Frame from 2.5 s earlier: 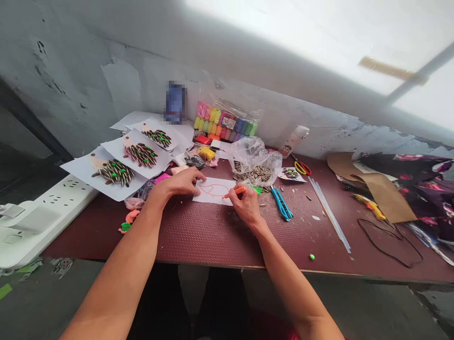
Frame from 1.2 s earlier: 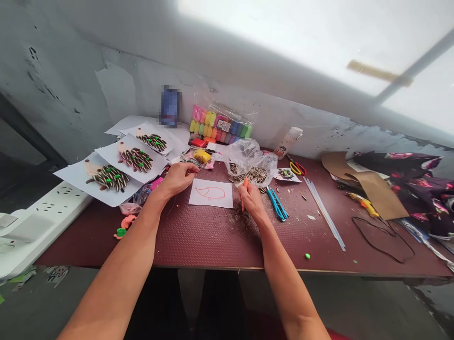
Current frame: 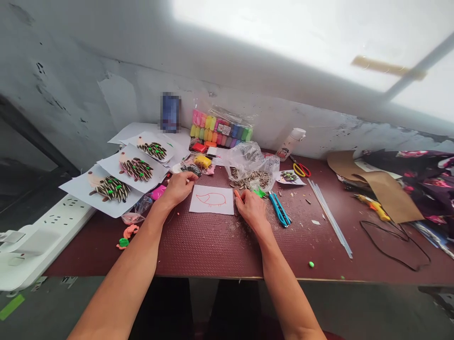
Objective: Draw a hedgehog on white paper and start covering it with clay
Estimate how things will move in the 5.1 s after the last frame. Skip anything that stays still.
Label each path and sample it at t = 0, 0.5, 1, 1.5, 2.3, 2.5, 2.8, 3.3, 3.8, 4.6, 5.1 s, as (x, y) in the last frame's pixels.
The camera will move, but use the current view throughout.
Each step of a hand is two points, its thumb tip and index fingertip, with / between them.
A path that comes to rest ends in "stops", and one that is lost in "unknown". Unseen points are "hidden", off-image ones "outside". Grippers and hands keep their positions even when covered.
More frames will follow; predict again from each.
orange marker pen: (237, 194) (237, 194) (237, 195) (237, 195) (237, 195) (237, 195) (236, 194) (239, 197) (238, 191) (238, 181) (223, 195)
left hand: (192, 181)/(198, 180) (194, 188)/(199, 186) (194, 188)/(199, 188) (194, 187)/(199, 188) (195, 183)/(199, 185) (197, 181)/(200, 182) (198, 181)/(201, 183) (198, 189)/(202, 188) (197, 188)/(201, 190) (199, 185)/(204, 187) (200, 186)/(204, 188)
right hand: (238, 195)/(241, 200) (237, 194)/(241, 201) (236, 194)/(240, 201) (237, 195)/(240, 201) (238, 192)/(240, 198) (237, 192)/(239, 199) (237, 195)/(242, 201) (242, 187)/(242, 197) (241, 187)/(245, 191) (233, 175)/(238, 182) (216, 192)/(212, 195)

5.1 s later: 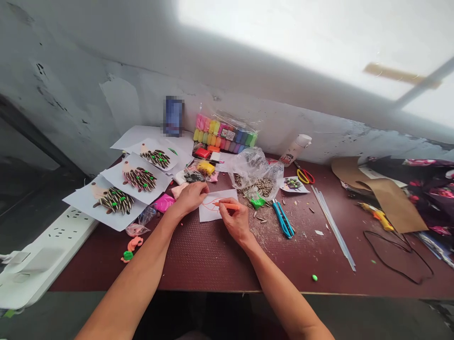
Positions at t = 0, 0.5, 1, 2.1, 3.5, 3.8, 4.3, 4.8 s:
left hand: (203, 194)/(207, 195) (202, 194)/(207, 196) (200, 199)/(208, 196) (200, 206)/(207, 198) stops

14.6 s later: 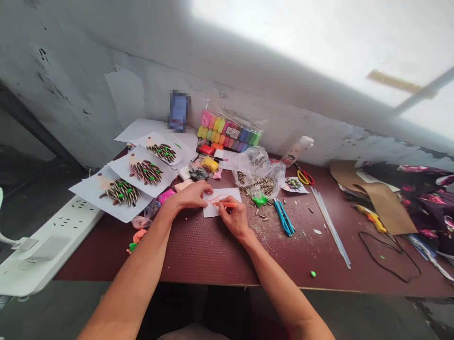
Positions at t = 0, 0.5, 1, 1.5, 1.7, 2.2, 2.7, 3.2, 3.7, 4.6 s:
orange marker pen: (226, 204) (237, 198) (240, 194) (236, 195) (236, 196) (232, 198) stops
left hand: (204, 203)/(211, 195) (204, 199)/(211, 195) (207, 188)/(213, 189) stops
right hand: (219, 203)/(218, 207) (232, 194)/(230, 201) (235, 192)/(230, 194) (230, 192)/(228, 199) (229, 193)/(226, 198) (227, 195)/(228, 201) stops

